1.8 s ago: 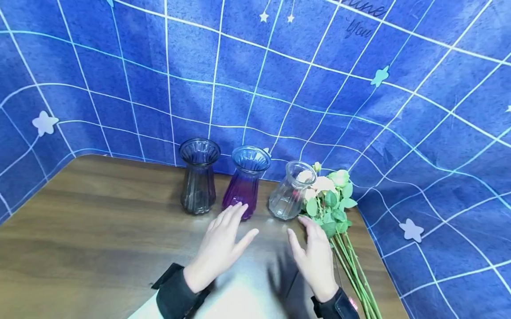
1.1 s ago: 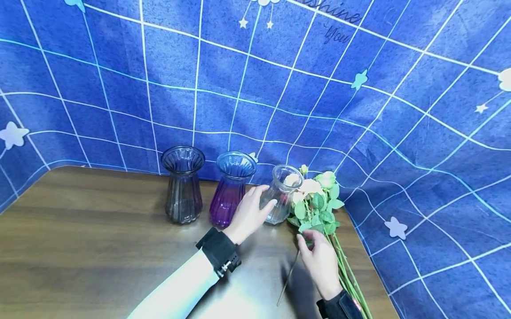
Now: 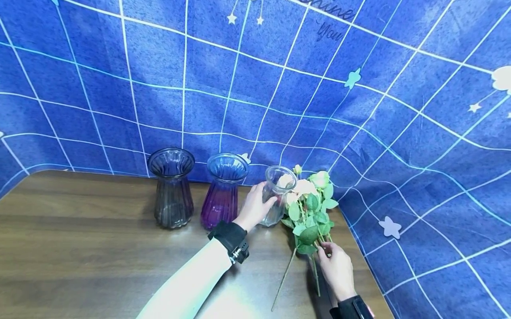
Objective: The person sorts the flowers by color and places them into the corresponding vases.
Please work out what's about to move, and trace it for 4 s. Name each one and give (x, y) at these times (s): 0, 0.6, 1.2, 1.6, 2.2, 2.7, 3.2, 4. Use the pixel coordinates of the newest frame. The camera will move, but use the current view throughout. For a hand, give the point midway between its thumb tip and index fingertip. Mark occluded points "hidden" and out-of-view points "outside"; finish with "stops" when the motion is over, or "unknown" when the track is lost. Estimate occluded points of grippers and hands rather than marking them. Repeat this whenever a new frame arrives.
pale pink rose spray with two blooms and a bud: (305, 208) (305, 208) (305, 208) (304, 208) (306, 206) (310, 202) (314, 188) (339, 155)
right hand: (315, 245) (308, 241) (306, 245) (305, 242) (307, 239) (309, 235) (316, 225) (326, 191)

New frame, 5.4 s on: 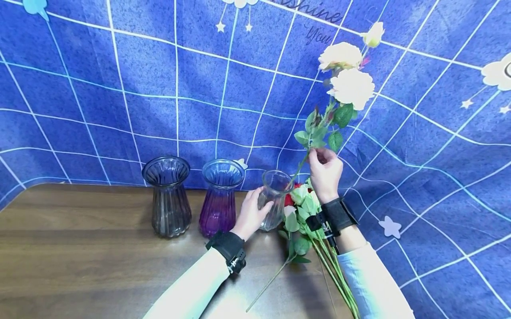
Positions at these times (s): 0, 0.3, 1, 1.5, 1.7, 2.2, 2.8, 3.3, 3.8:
pale pink rose spray with two blooms and a bud: (329, 115) (323, 121) (308, 135) (298, 145) (296, 148) (293, 152) (284, 165) (284, 164) (290, 163)
right hand: (305, 150) (300, 155) (290, 166) (282, 176) (281, 179) (280, 181) (278, 178) (280, 178) (291, 178)

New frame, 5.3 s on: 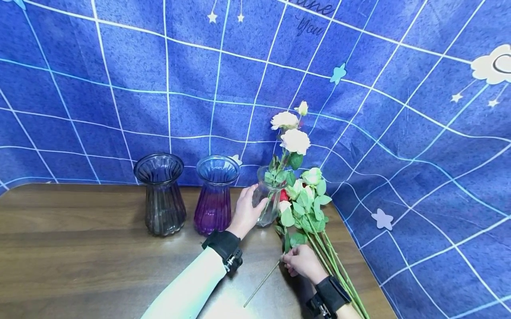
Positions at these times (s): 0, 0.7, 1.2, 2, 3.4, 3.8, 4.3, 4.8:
single pale pink rose: (287, 238) (291, 237) (298, 241) (315, 241) (339, 132) (328, 129) (313, 133) (304, 136)
right hand: (278, 261) (282, 259) (292, 257) (310, 256) (318, 147) (309, 142) (298, 148) (290, 152)

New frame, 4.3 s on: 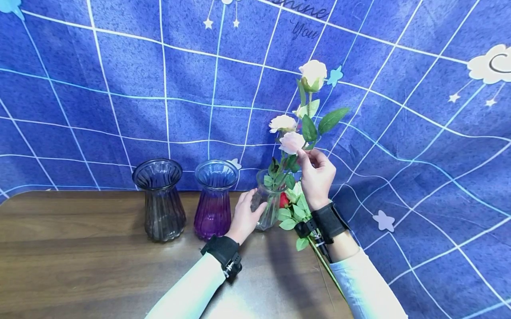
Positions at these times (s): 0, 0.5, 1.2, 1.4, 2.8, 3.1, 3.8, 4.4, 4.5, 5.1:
single pale pink rose: (310, 136) (301, 138) (291, 150) (288, 152) (264, 174) (258, 175) stops
left hand: (256, 195) (256, 195) (256, 195) (256, 196) (256, 196) (256, 196) (255, 198) (251, 199) (250, 200) (220, 201)
right hand: (295, 151) (288, 154) (279, 164) (277, 168) (272, 176) (279, 179) (297, 197) (300, 203) (301, 203) (309, 205)

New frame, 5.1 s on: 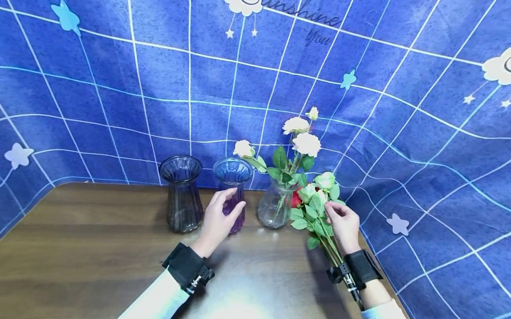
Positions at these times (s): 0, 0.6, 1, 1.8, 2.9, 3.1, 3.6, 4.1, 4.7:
long-stemmed green-white rose: (322, 225) (322, 225) (322, 225) (322, 225) (321, 223) (321, 222) (321, 222) (326, 217) (340, 205)
left hand: (235, 195) (219, 189) (216, 184) stops
right hand: (321, 204) (334, 214) (333, 225) (325, 236) (323, 239) (323, 238) (322, 236) (325, 226) (341, 210)

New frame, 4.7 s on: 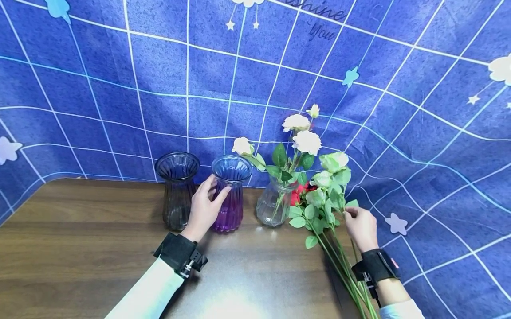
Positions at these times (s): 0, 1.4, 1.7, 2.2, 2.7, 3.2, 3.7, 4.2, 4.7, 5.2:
long-stemmed green-white rose: (342, 206) (342, 130) (333, 97) (310, 58) (279, 61) (265, 71) (259, 81) (252, 92) (248, 103) (244, 113)
right hand: (340, 210) (336, 122) (329, 86) (308, 42) (278, 47) (265, 58) (255, 66) (248, 80) (246, 92) (243, 104)

